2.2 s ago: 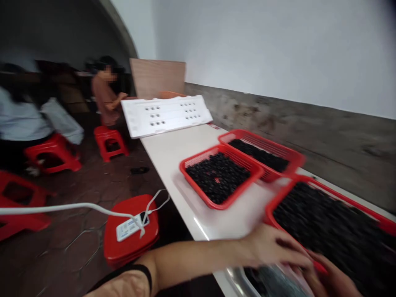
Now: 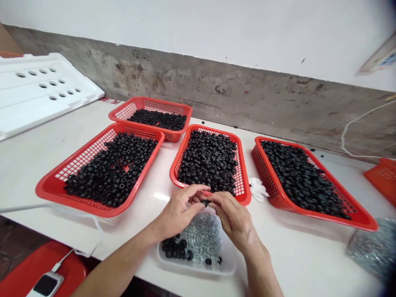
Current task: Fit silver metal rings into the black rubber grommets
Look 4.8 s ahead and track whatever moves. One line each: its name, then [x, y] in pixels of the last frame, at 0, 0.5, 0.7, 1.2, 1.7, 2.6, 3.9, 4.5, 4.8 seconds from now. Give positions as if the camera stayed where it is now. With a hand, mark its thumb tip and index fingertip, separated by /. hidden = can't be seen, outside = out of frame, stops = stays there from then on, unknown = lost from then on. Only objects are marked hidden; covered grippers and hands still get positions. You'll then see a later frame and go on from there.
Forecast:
black rubber grommet: [205, 202] [204, 201] [205, 204] [207, 204] [206, 209] [208, 210] [209, 219] [207, 219] [207, 214]
left hand: [202, 205]/[211, 190] [202, 205]/[211, 191] [206, 206]/[209, 192] [208, 205]/[211, 199] [209, 208]/[212, 209] [209, 209]/[215, 209] [211, 220]/[219, 228] [208, 218]/[213, 220] [208, 215]/[211, 216]
right hand: [215, 205]/[205, 198] [212, 205]/[203, 198] [208, 209]/[203, 197] [207, 209]/[204, 197] [212, 211]/[203, 198] [203, 210]/[203, 194] [205, 217]/[203, 206] [200, 222]/[199, 202] [211, 214]/[202, 205]

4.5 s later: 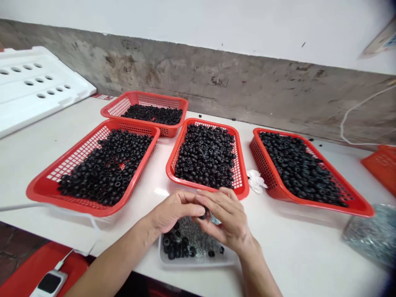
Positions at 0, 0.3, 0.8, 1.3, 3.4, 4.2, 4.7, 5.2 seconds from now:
clear plastic tub of rings and grommets: [198, 234] [198, 234] [198, 234] [198, 234] [170, 239] [190, 232] stops
black rubber grommet: [204, 214] [204, 209] [205, 204] [204, 201] hidden hidden hidden hidden
left hand: [204, 213]/[210, 214] [204, 209]/[208, 210] [204, 204]/[207, 205] [208, 204]/[215, 206] unknown
right hand: [197, 217]/[195, 197] [208, 208]/[198, 201] [200, 205]/[199, 190] [202, 207]/[199, 188] [213, 209]/[212, 202] [199, 230]/[194, 228] [184, 237]/[183, 235] [170, 243]/[176, 253]

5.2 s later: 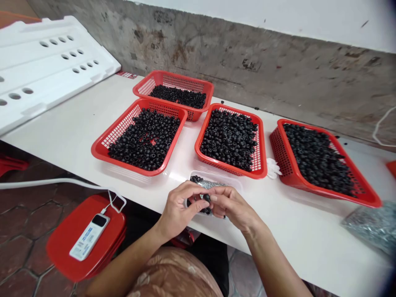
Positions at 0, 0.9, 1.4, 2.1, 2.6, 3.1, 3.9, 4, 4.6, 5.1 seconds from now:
black rubber grommet: [207, 199] [198, 195] [204, 196] [211, 188] [211, 193] [207, 194] [208, 196] hidden hidden hidden
left hand: [208, 203]/[210, 195] [200, 199]/[197, 194] [206, 201]/[203, 197] [211, 192]/[208, 187] [206, 194]/[212, 192] [204, 195]/[215, 189] [202, 198]/[215, 185] [203, 199]/[217, 187] [200, 206]/[211, 194] [191, 202]/[191, 197]
right hand: [209, 196]/[209, 205] [209, 193]/[205, 196] [217, 191]/[214, 197] [214, 193]/[211, 200] [223, 193]/[219, 199] [217, 192]/[213, 200] [214, 197]/[213, 207] [214, 197]/[214, 207] [207, 199]/[206, 201] [210, 182]/[208, 184]

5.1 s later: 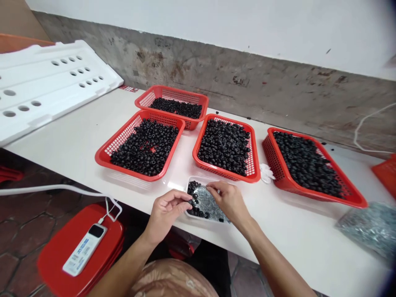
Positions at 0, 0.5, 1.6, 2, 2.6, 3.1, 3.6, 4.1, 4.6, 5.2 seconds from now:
black rubber grommet: hidden hidden [235, 149] [246, 140] [249, 143] [248, 142] [246, 144] [244, 143] [244, 140] [246, 143]
left hand: [190, 204]/[190, 200] [192, 207]/[193, 204] [240, 151]/[235, 153] [250, 142]/[244, 144] [251, 145]/[248, 146] [248, 144]/[248, 143] [247, 147]/[249, 132] [245, 146]/[246, 130] [248, 140]/[245, 133] [248, 142]/[249, 145]
right hand: [208, 187]/[206, 188] [201, 188]/[201, 187] [242, 154]/[232, 148] [250, 146]/[248, 131] [253, 145]/[246, 140] [255, 143]/[248, 139] [255, 142]/[248, 138] [250, 145]/[242, 138] [243, 144]/[241, 133] [239, 146]/[239, 135]

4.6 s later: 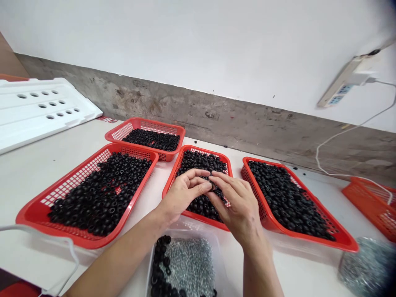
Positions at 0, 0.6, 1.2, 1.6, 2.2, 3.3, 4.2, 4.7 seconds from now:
black rubber grommet: [211, 184] [213, 190] [215, 191] [214, 191] [215, 192] hidden [212, 184] [209, 182]
small metal ring insert: hidden hidden hidden hidden hidden [196, 231] [190, 236] [187, 238]
left hand: [214, 185]/[212, 175] [215, 189]/[216, 192] [220, 192]/[222, 195] [217, 190]/[222, 192] [220, 190]/[226, 196] [216, 186]/[218, 187] [211, 182]/[212, 178] [205, 183]/[209, 179]
right hand: [211, 190]/[207, 177] [206, 193]/[205, 179] [210, 193]/[209, 183] [209, 193]/[207, 184] [209, 195]/[208, 183] [211, 190]/[204, 181] [185, 235]/[189, 246] [188, 242]/[190, 241]

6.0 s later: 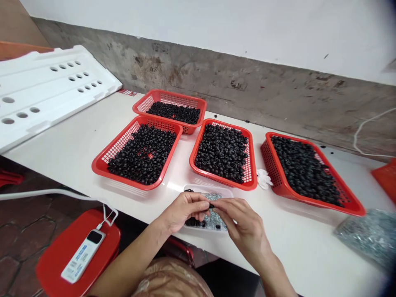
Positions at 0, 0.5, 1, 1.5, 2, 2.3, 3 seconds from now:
left hand: [211, 204]/[211, 207] [211, 204]/[212, 201] [209, 206]/[210, 195] [213, 205]/[212, 194] [216, 207]/[219, 205] [215, 206]/[219, 203] [214, 198]/[218, 200]

